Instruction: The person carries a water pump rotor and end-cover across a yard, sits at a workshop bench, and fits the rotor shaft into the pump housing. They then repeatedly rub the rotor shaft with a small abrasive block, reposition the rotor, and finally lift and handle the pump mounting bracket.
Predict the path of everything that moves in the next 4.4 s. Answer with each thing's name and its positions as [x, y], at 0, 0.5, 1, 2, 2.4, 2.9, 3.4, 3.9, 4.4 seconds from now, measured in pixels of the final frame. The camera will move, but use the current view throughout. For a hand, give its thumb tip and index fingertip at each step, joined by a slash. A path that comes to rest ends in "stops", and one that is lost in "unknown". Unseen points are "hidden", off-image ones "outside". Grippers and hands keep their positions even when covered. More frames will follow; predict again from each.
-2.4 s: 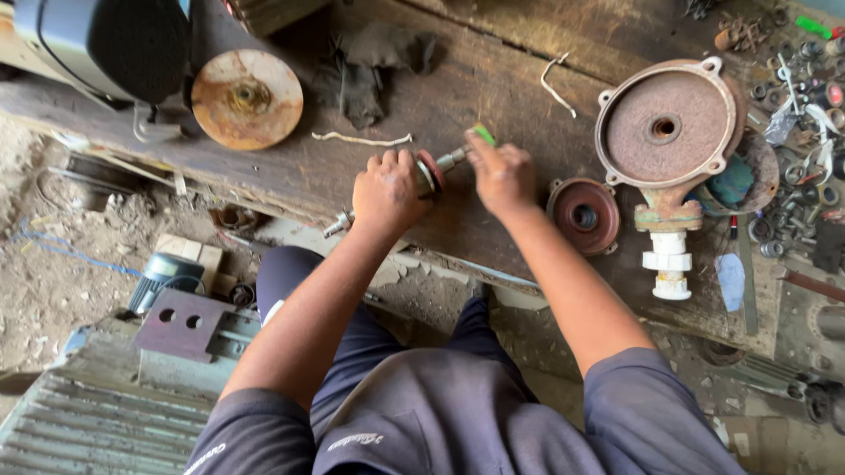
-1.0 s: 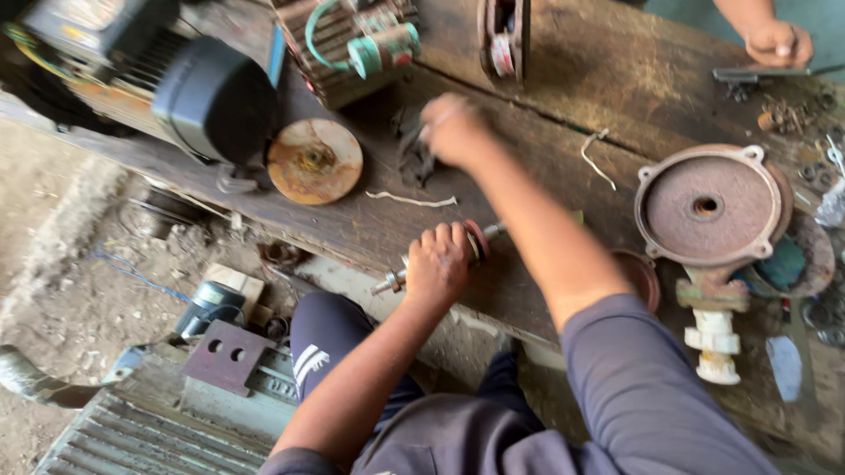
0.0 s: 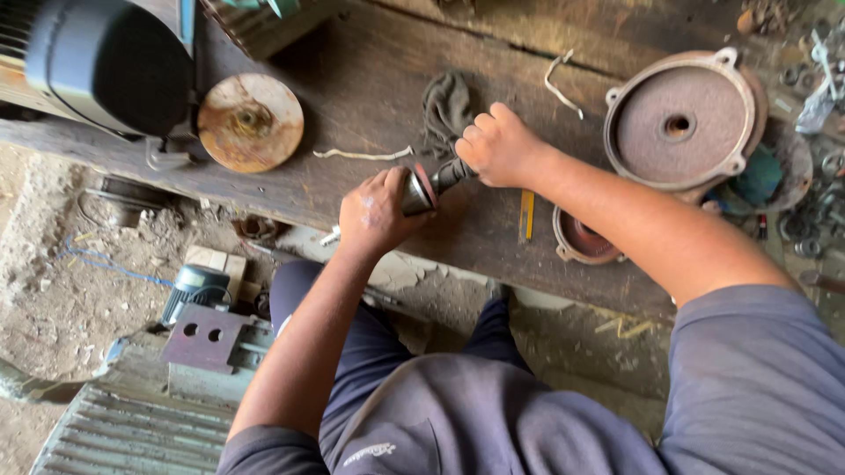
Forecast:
metal pump rotor with shaft: [407, 195] [407, 185] [409, 192] [418, 219] [419, 218] [417, 217] [417, 213] [431, 209] [428, 213]
dark grey rag: [449, 116] [446, 109] [471, 81] [422, 111] stops
left hand: [432, 215]/[405, 177] [435, 198]/[408, 162] [432, 210]/[407, 177] [429, 243]/[423, 194] [431, 242]/[421, 192] [433, 239]/[423, 192] [430, 234]/[422, 191] [431, 221]/[430, 193] [435, 227]/[431, 195]
right hand: [480, 165]/[479, 156] [472, 144]/[468, 141] [468, 29]/outside [499, 217]/[497, 200] [499, 215]/[497, 198] [480, 216]/[480, 198] [493, 210]/[492, 194] [493, 207]/[490, 189] [488, 216]/[487, 197]

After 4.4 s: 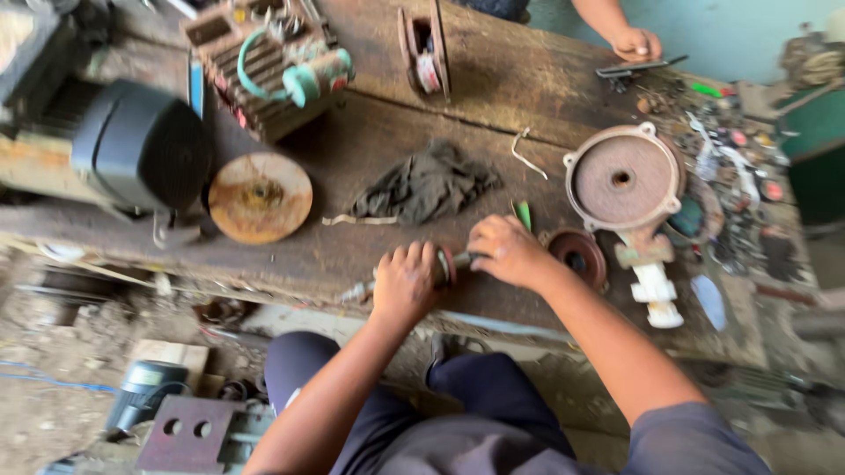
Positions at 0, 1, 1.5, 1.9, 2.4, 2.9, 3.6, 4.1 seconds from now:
metal pump rotor with shaft: [425, 272] [527, 71] [524, 77] [523, 68] [524, 66] [529, 61] [549, 43] [549, 43]
rusty pump mounting bracket: [425, 55] [425, 55] [425, 55] [425, 55] [425, 55] [425, 55] [396, 65] [412, 84]
left hand: [433, 284]/[429, 255] [518, 108]/[490, 85] [515, 107]/[492, 81] [502, 109]/[492, 77] [501, 108]/[488, 77] [494, 107]/[495, 72] [407, 52]/[357, 59] [421, 82]/[385, 104]
right hand: [478, 270]/[476, 253] [594, 247]/[599, 234] [589, 238]/[593, 226] [584, 234]/[586, 223] [579, 238]/[582, 229] [575, 234]/[581, 225] [555, 250]/[561, 240] [538, 293]/[544, 281]

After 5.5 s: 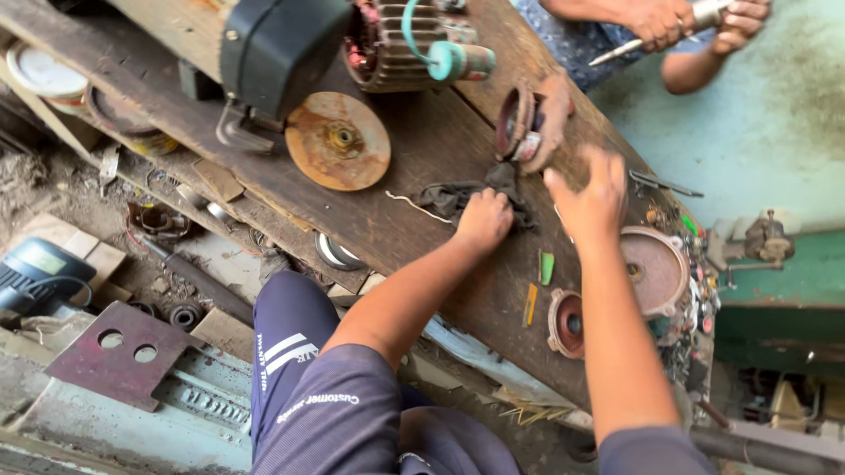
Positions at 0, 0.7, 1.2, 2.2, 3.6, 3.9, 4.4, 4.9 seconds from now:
dark grey rag: [469, 201] [468, 188] [468, 149] [489, 141] stops
rusty pump mounting bracket: [533, 124] [553, 130] [548, 211] [506, 264] [500, 277] [499, 283] [504, 280] [514, 284]
left hand: [510, 214]/[502, 215] [475, 190]/[477, 184] [473, 133]/[469, 124] [492, 294]/[479, 221] [489, 317]/[456, 237] [491, 329]/[459, 245] [494, 325]/[461, 242] [509, 321]/[476, 237]
right hand: [549, 177]/[580, 154] [549, 140]/[594, 93] [538, 231]/[593, 190] [483, 309]/[545, 244] [499, 326]/[521, 301] [508, 329]/[520, 305] [514, 318]/[522, 298] [487, 351]/[529, 326]

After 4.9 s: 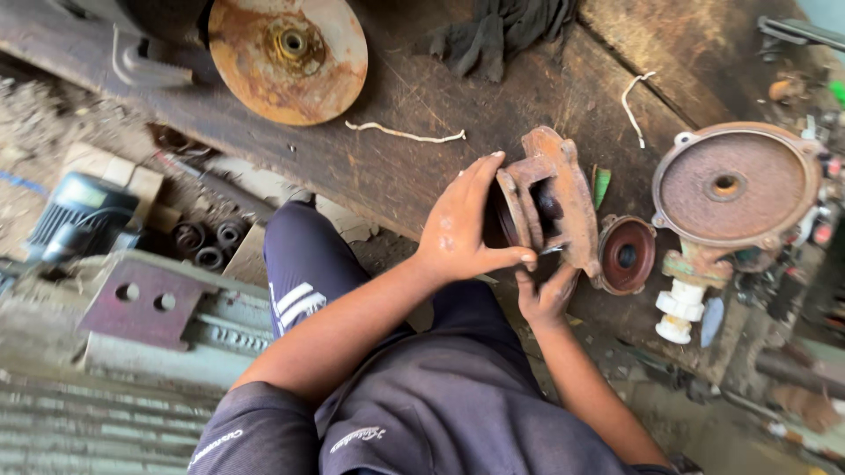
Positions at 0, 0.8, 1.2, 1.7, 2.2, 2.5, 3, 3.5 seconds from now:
rusty pump mounting bracket: [548, 206] [533, 228] [502, 222] [517, 169] [511, 164] [506, 161] [601, 0] outside
left hand: [532, 261]/[494, 153] [510, 289]/[485, 169] [475, 292]/[483, 179] [488, 183]/[477, 99] [505, 139]/[493, 112] [498, 122]/[485, 109] outside outside
right hand: [517, 273]/[571, 243] [498, 281]/[560, 254] [460, 284]/[540, 239] [493, 240]/[549, 226] [504, 193]/[549, 180] [497, 187]/[547, 177] [622, 9]/[645, 11] outside

